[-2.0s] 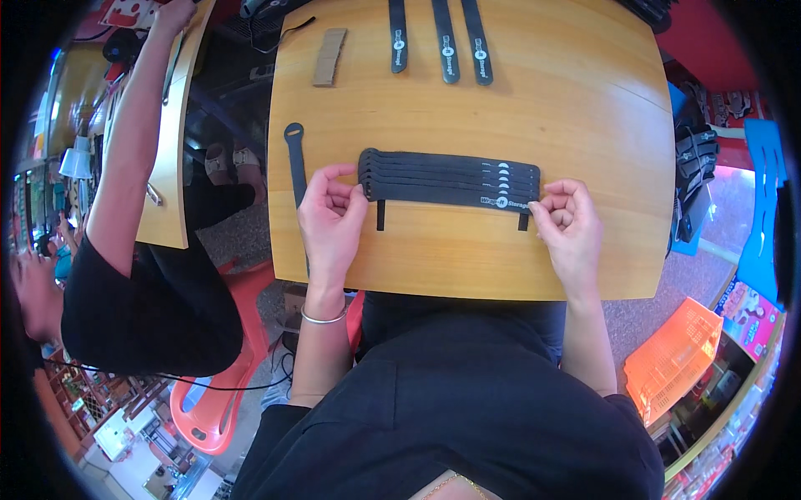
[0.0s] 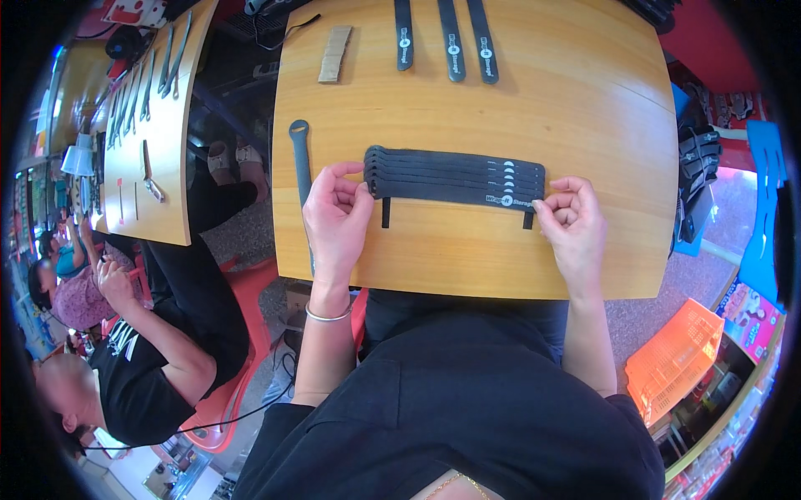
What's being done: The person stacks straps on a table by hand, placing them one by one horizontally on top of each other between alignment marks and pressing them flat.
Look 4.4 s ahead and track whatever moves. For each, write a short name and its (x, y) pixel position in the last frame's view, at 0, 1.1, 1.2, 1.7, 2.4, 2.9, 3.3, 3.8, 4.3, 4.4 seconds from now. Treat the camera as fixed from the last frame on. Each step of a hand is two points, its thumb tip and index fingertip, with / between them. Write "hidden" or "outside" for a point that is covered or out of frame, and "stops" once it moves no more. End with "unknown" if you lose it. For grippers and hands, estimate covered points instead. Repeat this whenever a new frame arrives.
black strap with white logo: (482, 31) (482, 31) (482, 31) (482, 31) (482, 31) (482, 31) (479, 20) (585, 104) (440, 283) (438, 278)
left hand: (367, 182)/(365, 165) (368, 182)/(365, 167) (368, 183)/(365, 168) (367, 179)/(363, 165) (459, 232)/(450, 182) (477, 281)/(481, 232) unknown
right hand: (541, 201)/(557, 183) (539, 200)/(554, 181) (543, 198)/(559, 179) (549, 193)/(557, 179) (473, 252)/(478, 199) (585, 154)/(584, 142) (490, 53)/(503, 27) (568, 135)/(567, 117) (524, 288)/(516, 280) (525, 287)/(517, 279)

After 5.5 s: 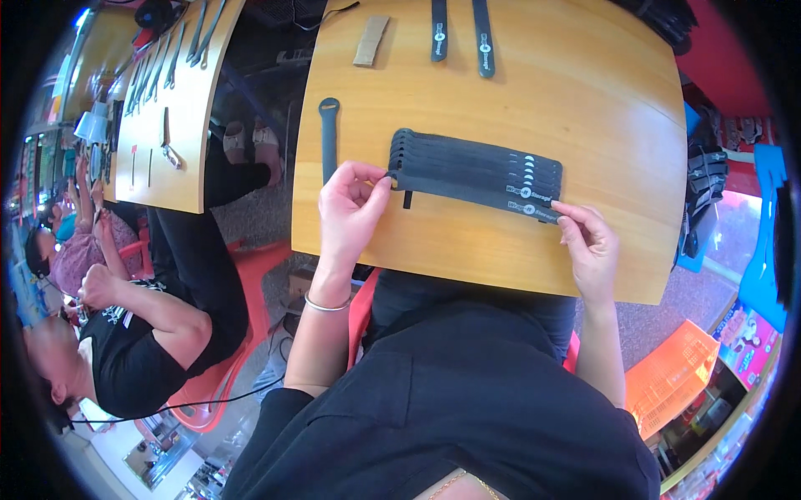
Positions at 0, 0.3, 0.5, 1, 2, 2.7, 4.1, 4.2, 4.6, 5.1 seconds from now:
right hand: (562, 218)/(557, 204) (563, 213)/(558, 198) (561, 211)/(560, 195) (561, 208)/(567, 189) unknown

